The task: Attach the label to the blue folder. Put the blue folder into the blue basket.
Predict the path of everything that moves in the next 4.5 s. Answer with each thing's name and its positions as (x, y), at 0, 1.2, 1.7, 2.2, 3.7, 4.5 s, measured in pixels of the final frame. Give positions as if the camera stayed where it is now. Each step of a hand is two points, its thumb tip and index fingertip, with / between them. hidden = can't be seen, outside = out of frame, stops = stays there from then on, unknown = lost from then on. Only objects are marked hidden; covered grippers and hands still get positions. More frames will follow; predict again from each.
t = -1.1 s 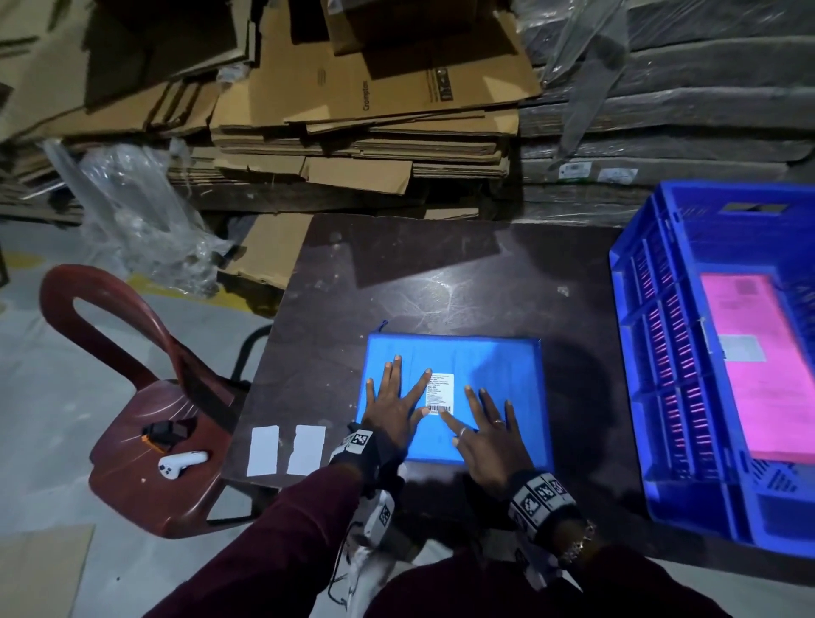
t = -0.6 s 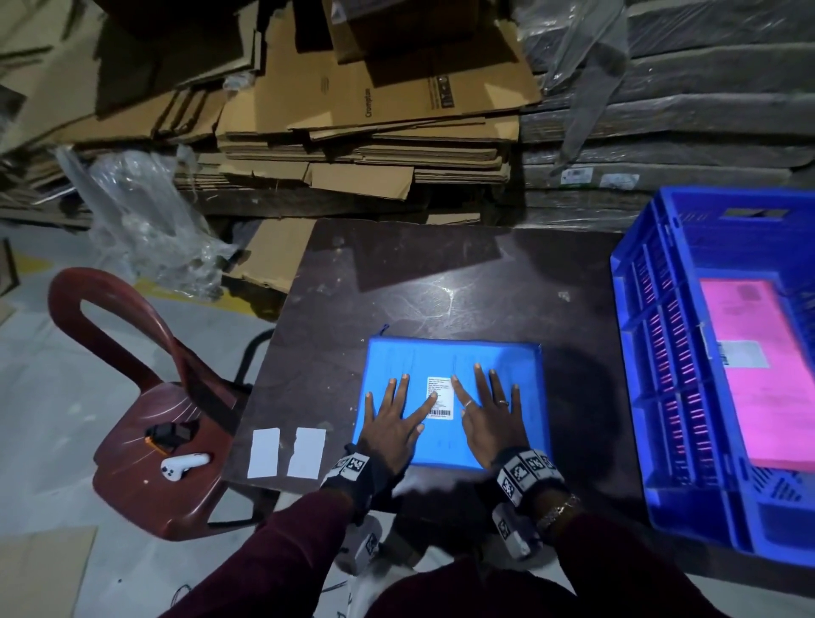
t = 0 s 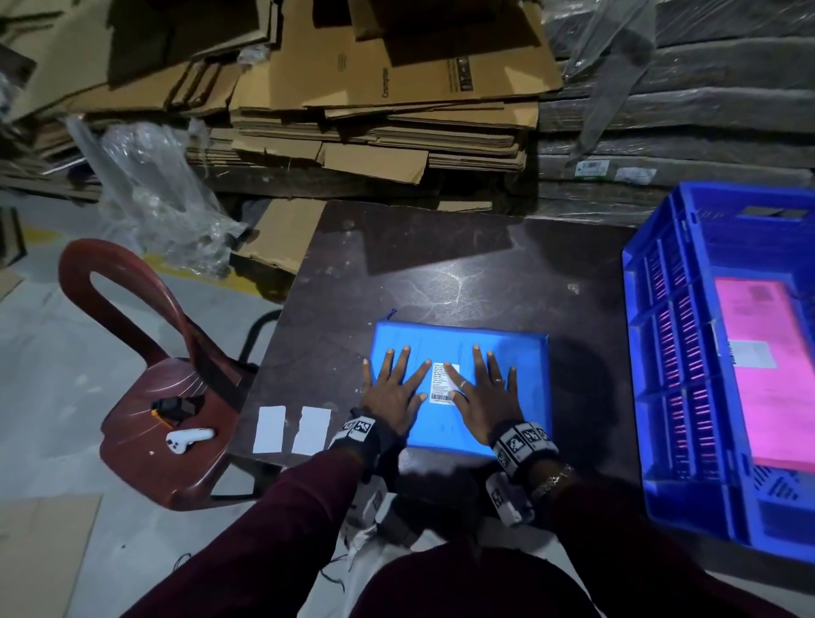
blue zip folder with white label: (460, 389) (460, 389) (447, 394) (436, 380) outside (766, 355)
left hand: (422, 392)/(425, 360) (413, 417)/(397, 366) (384, 399)/(390, 364) (359, 371)/(384, 344) outside (775, 254)/(789, 283)
right hand: (455, 394)/(450, 362) (491, 413)/(523, 365) (511, 405)/(528, 387) (494, 407)/(504, 351) outside (796, 409)/outside

